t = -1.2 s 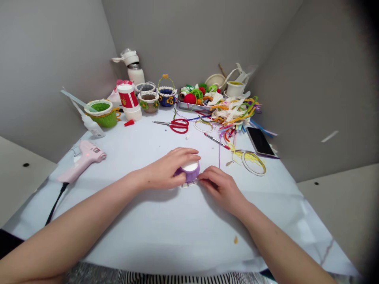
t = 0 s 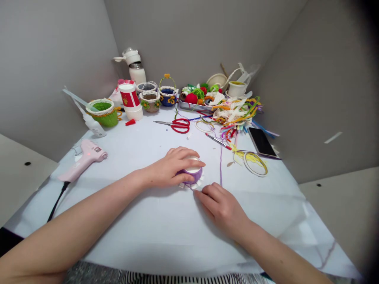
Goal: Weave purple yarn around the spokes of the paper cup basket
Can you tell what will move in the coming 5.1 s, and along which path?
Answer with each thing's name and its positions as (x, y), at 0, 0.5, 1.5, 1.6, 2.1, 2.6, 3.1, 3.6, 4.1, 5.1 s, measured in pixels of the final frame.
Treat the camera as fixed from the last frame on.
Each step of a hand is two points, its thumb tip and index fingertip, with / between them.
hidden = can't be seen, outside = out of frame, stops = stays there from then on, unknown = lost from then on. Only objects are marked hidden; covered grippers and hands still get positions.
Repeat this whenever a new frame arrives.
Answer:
purple woven paper cup basket: (192, 174) (192, 174) (192, 169) (192, 166) (198, 174) (187, 162) (194, 165) (199, 169) (200, 170) (201, 167)
purple yarn strand: (221, 173) (220, 169) hidden hidden (221, 147) (221, 147) (219, 144) (220, 144) (211, 152) (215, 153)
left hand: (194, 179)/(205, 167) (194, 179)/(205, 167) (186, 149)/(196, 159) (188, 156)/(196, 163) (188, 156)/(189, 163) (201, 138)/(199, 143) (197, 149)/(193, 153) (202, 154)/(200, 156) (205, 155)/(202, 157) (205, 153)/(202, 155)
right hand: (202, 199)/(194, 196) (205, 194)/(198, 191) (210, 159)/(208, 160) (208, 158)/(206, 158) (206, 155)/(205, 157) (202, 154)/(202, 158) (205, 156)/(203, 157) (207, 154)/(207, 159) (215, 151)/(212, 155) (219, 156)/(215, 158)

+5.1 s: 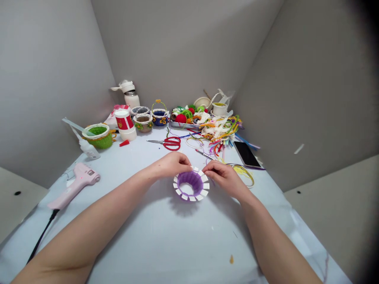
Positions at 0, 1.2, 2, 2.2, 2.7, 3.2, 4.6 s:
purple woven paper cup basket: (191, 184) (192, 188) (193, 186) (194, 187) (191, 193) (192, 190) (193, 190)
purple yarn strand: (202, 170) (200, 170) (207, 163) (208, 163) (206, 162) (199, 171) (207, 166)
left hand: (193, 170)/(191, 172) (195, 171)/(193, 174) (190, 170)/(190, 172) (188, 171)/(188, 173) (199, 175)/(195, 175) (196, 172)/(193, 176) (199, 175)/(194, 176)
right hand: (206, 172)/(203, 174) (205, 169)/(204, 172) (205, 178)/(202, 181) (207, 173)/(206, 183) (200, 174)/(203, 183) (205, 171)/(204, 174) (208, 174)/(206, 178)

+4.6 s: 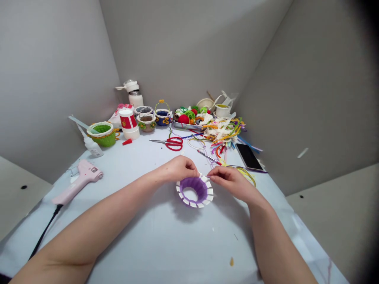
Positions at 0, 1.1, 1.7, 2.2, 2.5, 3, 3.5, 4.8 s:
purple yarn strand: (209, 166) (208, 163) (207, 165) (207, 165) (206, 164) (205, 163) (202, 173) (207, 165)
left hand: (201, 176)/(196, 177) (196, 173)/(192, 173) (199, 173)/(196, 175) (198, 172)/(195, 175) (194, 171)/(193, 174) (203, 177)/(200, 177) (202, 173)/(196, 176) (203, 176)/(198, 176)

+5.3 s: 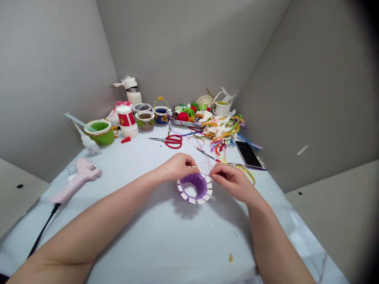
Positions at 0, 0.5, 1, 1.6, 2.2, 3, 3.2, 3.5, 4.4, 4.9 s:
purple yarn strand: (208, 164) (207, 162) (207, 162) (207, 161) (207, 161) (206, 173) (209, 165) stops
right hand: (212, 175)/(210, 179) (210, 174)/(212, 185) (206, 176)/(210, 184) (205, 175)/(208, 183) (204, 172)/(209, 182) (212, 172)/(210, 176) (212, 174)/(210, 178) (212, 171)/(212, 182) (210, 172)/(208, 174) (213, 173)/(216, 181)

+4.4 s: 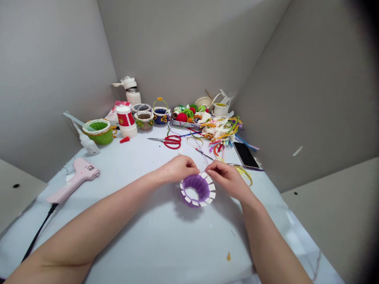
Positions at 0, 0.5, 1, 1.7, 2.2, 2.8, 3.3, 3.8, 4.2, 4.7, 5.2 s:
left hand: (199, 172)/(196, 175) (200, 171)/(195, 175) (202, 175)/(199, 176) (198, 171)/(195, 174) (196, 168)/(192, 171) (196, 168)/(192, 171) (192, 169)/(191, 171) (200, 175)/(195, 175) (199, 171)/(194, 173) (197, 171)/(193, 173) (193, 170)/(191, 171)
right hand: (208, 172)/(207, 174) (212, 173)/(214, 181) (205, 173)/(211, 183) (210, 176)/(210, 180) (214, 172)/(211, 171) (213, 174)/(211, 176) (212, 173)/(213, 185) (206, 172)/(207, 182) (210, 172)/(210, 176) (211, 175)/(211, 179) (212, 173)/(211, 185)

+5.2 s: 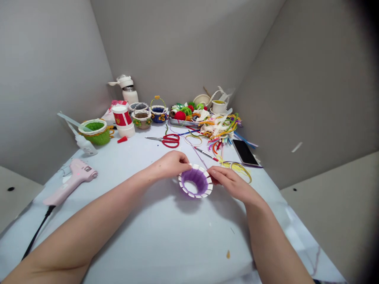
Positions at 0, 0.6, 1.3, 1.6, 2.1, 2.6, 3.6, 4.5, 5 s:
left hand: (191, 169)/(189, 170) (197, 173)/(193, 174) (196, 171)/(191, 171) (196, 170)/(191, 171) (194, 171)/(191, 171) (198, 174)/(194, 172) stops

